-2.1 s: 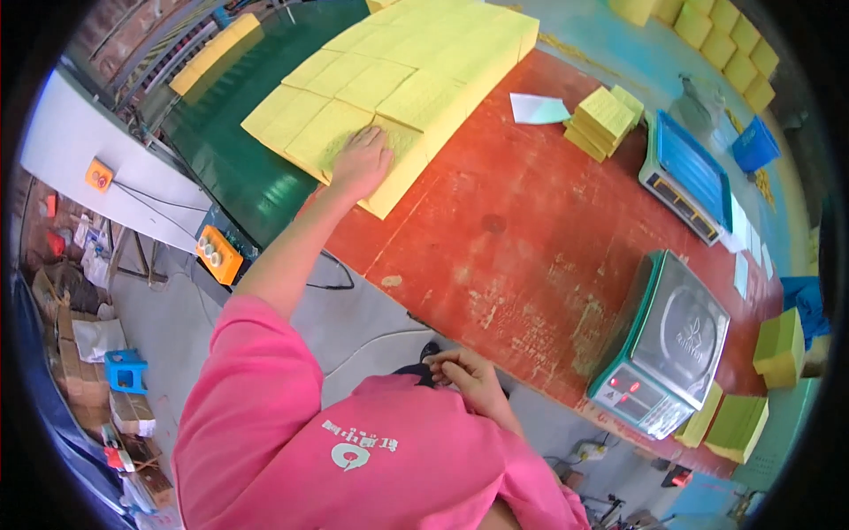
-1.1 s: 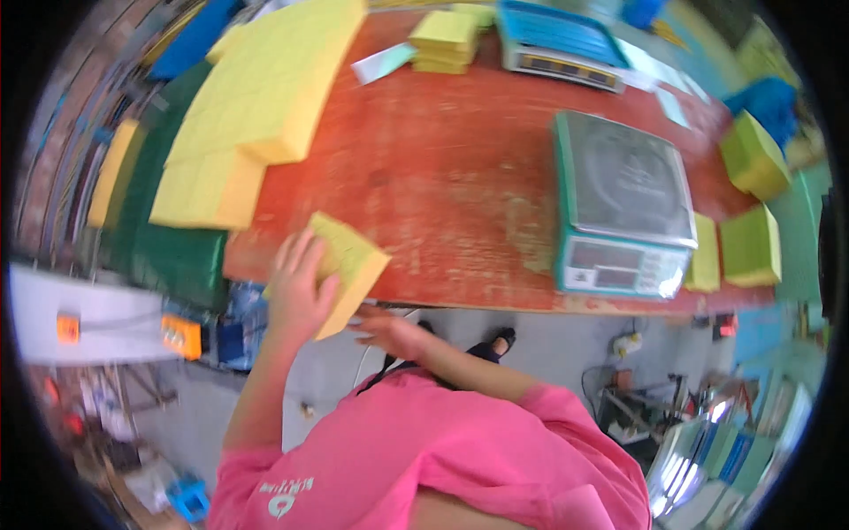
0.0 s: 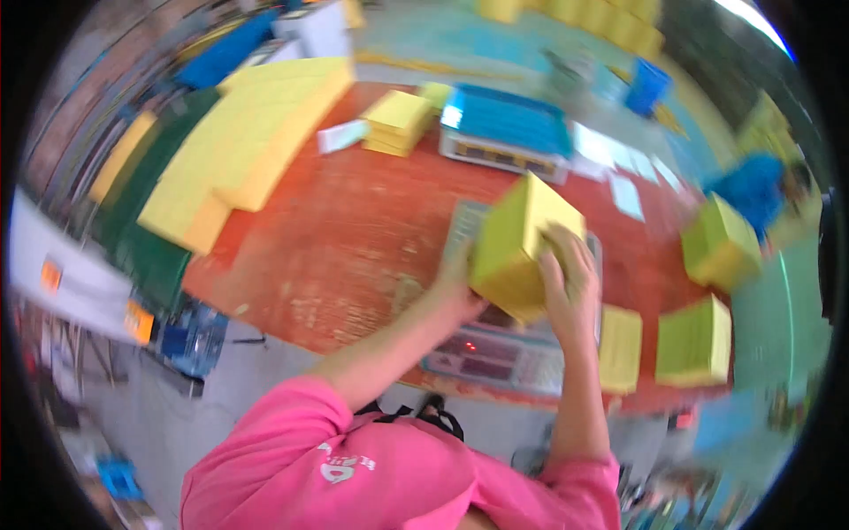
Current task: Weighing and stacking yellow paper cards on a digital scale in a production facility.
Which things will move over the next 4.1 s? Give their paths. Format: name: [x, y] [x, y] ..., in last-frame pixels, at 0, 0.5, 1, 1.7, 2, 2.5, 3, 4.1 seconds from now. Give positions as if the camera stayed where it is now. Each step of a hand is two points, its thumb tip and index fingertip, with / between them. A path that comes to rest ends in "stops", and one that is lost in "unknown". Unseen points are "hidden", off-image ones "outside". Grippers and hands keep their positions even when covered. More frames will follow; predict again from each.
stack of yellow paper cards: [525, 246] [508, 258] stops
stack of yellow paper cards: [245, 179] [245, 179] [258, 175] [263, 182] [288, 229] [291, 298] [287, 319] [508, 193]
left hand: [472, 233]/[498, 235] [267, 174]/[250, 161] [268, 181]/[252, 157] [273, 188]/[259, 158] [287, 260]/[298, 209] [250, 325]/[232, 302] [275, 335]/[295, 329] [466, 151]/[489, 161]
right hand: [547, 258]/[552, 236] [527, 284]/[537, 245] [356, 271]/[349, 244] [327, 290]/[324, 268] [318, 288]/[317, 261] [328, 305]/[329, 277] [323, 342]/[327, 315] [577, 232]/[568, 213]

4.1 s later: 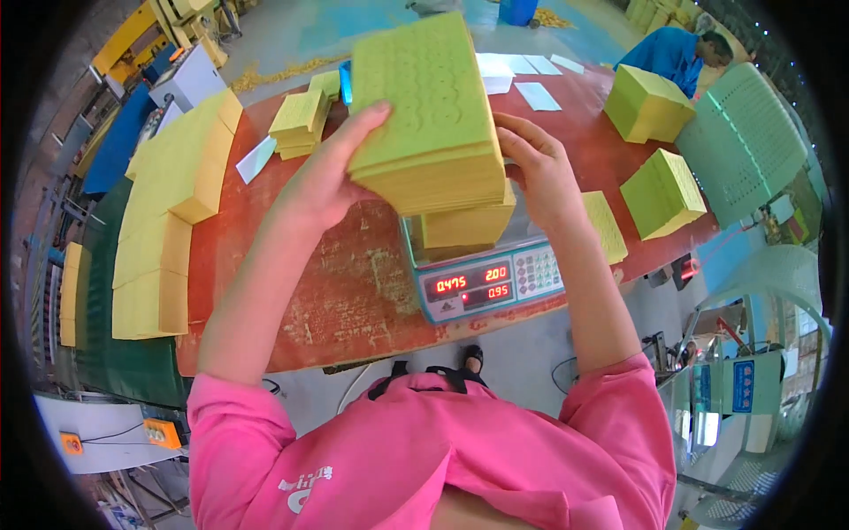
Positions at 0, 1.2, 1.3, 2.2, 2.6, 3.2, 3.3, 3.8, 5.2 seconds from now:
stack of yellow paper cards: [464, 223] [458, 217] [460, 212] [466, 187] stops
stack of yellow paper cards: [424, 117] [448, 127] [451, 122] [473, 128] stops
thin bunch of yellow cards: hidden hidden hidden hidden hidden hidden hidden [475, 74] [631, 241]
left hand: [372, 98]/[396, 104] [411, 145]/[423, 141] [413, 145]/[426, 140] [333, 160]/[360, 147] [313, 309]/[345, 287] [338, 279]/[366, 267] [356, 250]/[375, 237] [484, 111]/[472, 69] [640, 209]/[632, 190]
right hand: [502, 128]/[487, 117] [503, 122]/[480, 118] [500, 118]/[474, 115] [543, 124]/[518, 116] [558, 146]/[549, 111] [601, 248]/[593, 224] [591, 272]/[581, 251] [565, 290]/[547, 283] [668, 245]/[659, 223]

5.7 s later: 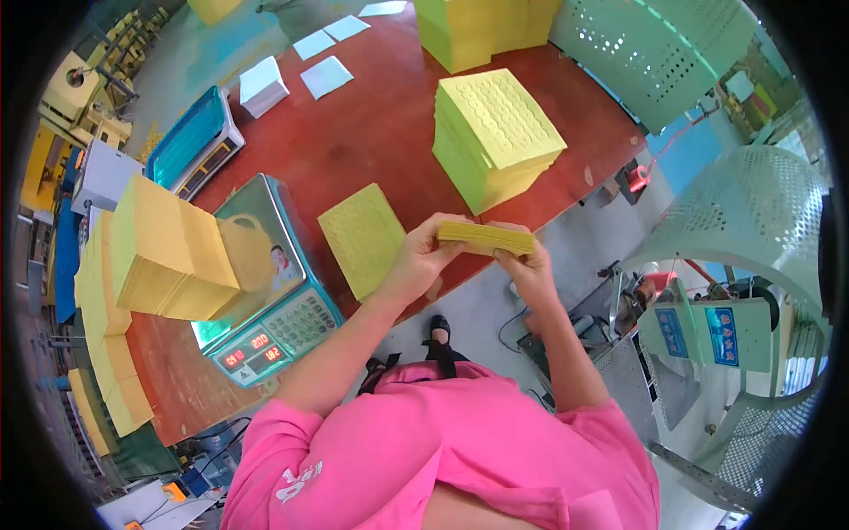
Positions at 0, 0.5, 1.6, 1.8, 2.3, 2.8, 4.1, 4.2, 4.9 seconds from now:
thin bunch of yellow cards: [486, 238] [491, 229] [509, 111] stops
few yellow embossed cards: hidden hidden hidden hidden hidden hidden [128, 227] [128, 228] [271, 207]
left hand: [463, 247]/[468, 224] [453, 239]/[454, 214] [476, 147]/[456, 119] [477, 148]/[458, 118] [439, 333]/[442, 321] [253, 397]/[263, 399] [132, 269]/[128, 262] [131, 269]/[127, 263] [232, 363]/[212, 348]
right hand: [495, 255]/[494, 229] [504, 251]/[508, 230] [537, 109]/[533, 104] [539, 112]/[538, 100] [589, 95]/[586, 73] [318, 232]/[298, 211] [307, 302]/[296, 291] [309, 300]/[298, 289] [312, 219]/[303, 187]

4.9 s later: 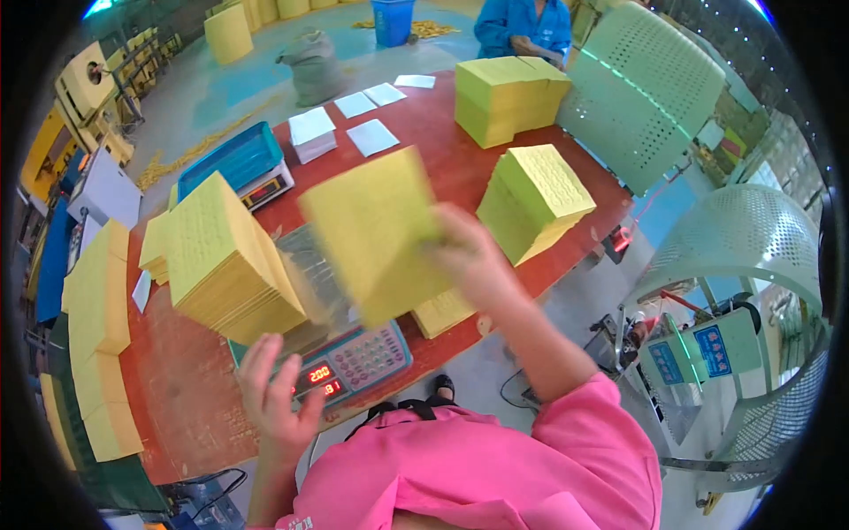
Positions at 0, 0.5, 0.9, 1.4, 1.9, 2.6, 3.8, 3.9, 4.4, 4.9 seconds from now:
stack of yellow paper cards: [269, 291] [269, 291] [269, 291] [269, 291] [269, 291] [271, 324] [413, 223] [452, 158] [475, 131] [461, 155]
stack of yellow paper cards: [216, 252] [216, 252] [216, 252] [216, 252] [216, 252] [224, 257] [333, 191] [372, 130] [440, 95] [441, 105]
few yellow embossed cards: [378, 236] [564, 181] [553, 182] [551, 186] [556, 180] stops
left hand: [319, 384]/[306, 365] [335, 355]/[328, 340] [351, 362]/[347, 349] [344, 383]/[339, 370] [203, 384]/[201, 371] [180, 250]/[191, 244] [244, 219]/[271, 203] [271, 157]/[304, 143] [412, 88]/[419, 94] [428, 100]/[429, 113]
right hand: [433, 248]/[424, 220] [588, 187]/[576, 168] [578, 185]/[566, 166] [579, 178]/[575, 159] [490, 212]/[477, 182] [273, 231]/[268, 237] [440, 216]/[420, 227] [481, 146]/[460, 161] [483, 116]/[465, 127] [478, 142]/[465, 150]

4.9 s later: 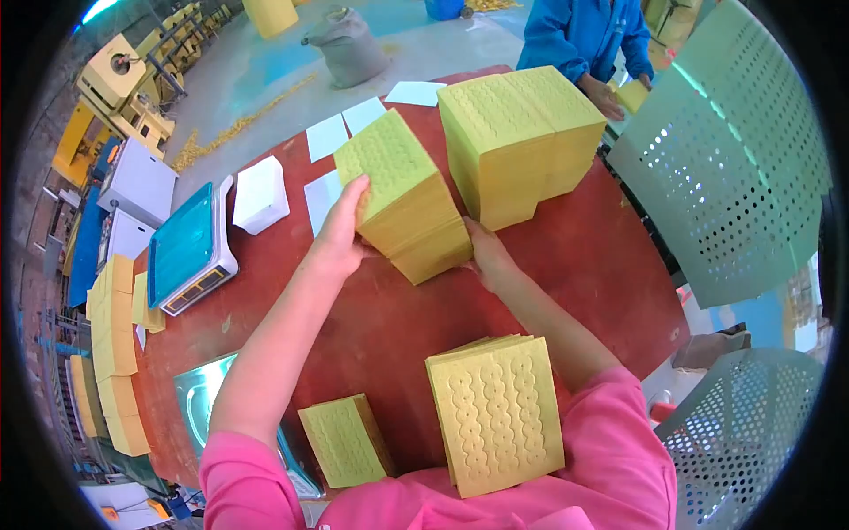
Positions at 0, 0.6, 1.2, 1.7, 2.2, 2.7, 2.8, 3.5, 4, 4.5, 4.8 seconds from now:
stack of yellow paper cards: [431, 245] [433, 243] [445, 224] [476, 191] [492, 165] stops
stack of yellow paper cards: [391, 176] [412, 176] [427, 160] [468, 128] [480, 129] stops
left hand: [361, 176]/[380, 183] [419, 272]/[384, 231] [440, 242]/[414, 205] [470, 206]/[436, 163] [386, 349]/[378, 296] [184, 452]/[188, 440] [172, 455]/[176, 445] [116, 354]/[111, 349] [120, 335]/[120, 337] [121, 334]/[116, 333] [122, 331]/[116, 330]
right hand: [465, 219]/[452, 221] [456, 273]/[453, 251] [531, 312]/[530, 291] [532, 301]/[530, 289] [593, 277]/[584, 270] outside [217, 514]/[207, 507] [216, 468]/[207, 461] stops

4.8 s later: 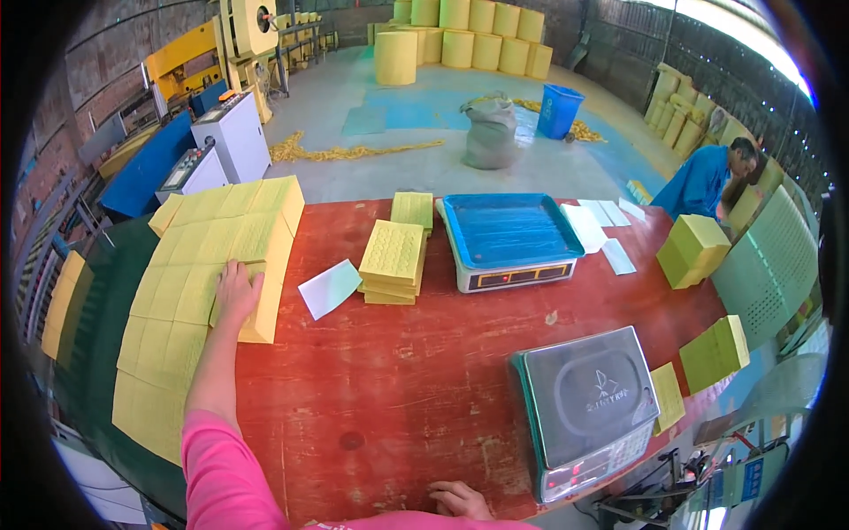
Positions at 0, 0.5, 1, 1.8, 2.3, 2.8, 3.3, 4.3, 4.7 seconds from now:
stack of yellow paper cards: [249, 303] [273, 364] outside [561, 421] [612, 397] stops
stack of yellow paper cards: [265, 241] [265, 241] [265, 241] [265, 241] [265, 241] [254, 258] [266, 254] [265, 267] [280, 338]
left hand: [259, 276]/[241, 269] [285, 337]/[265, 331] outside/[374, 512] [502, 460]/[524, 427] [550, 443]/[564, 441] [258, 256]/[243, 252] [281, 230]/[261, 224] [275, 240]/[259, 231] [296, 316]/[274, 302]
right hand: [437, 502]/[432, 495] [436, 498]/[431, 490] outside [595, 486]/[610, 446] [627, 436]/[641, 403] [414, 483]/[405, 467] [416, 492]/[406, 479] [404, 495]/[400, 476] [407, 482]/[398, 467]

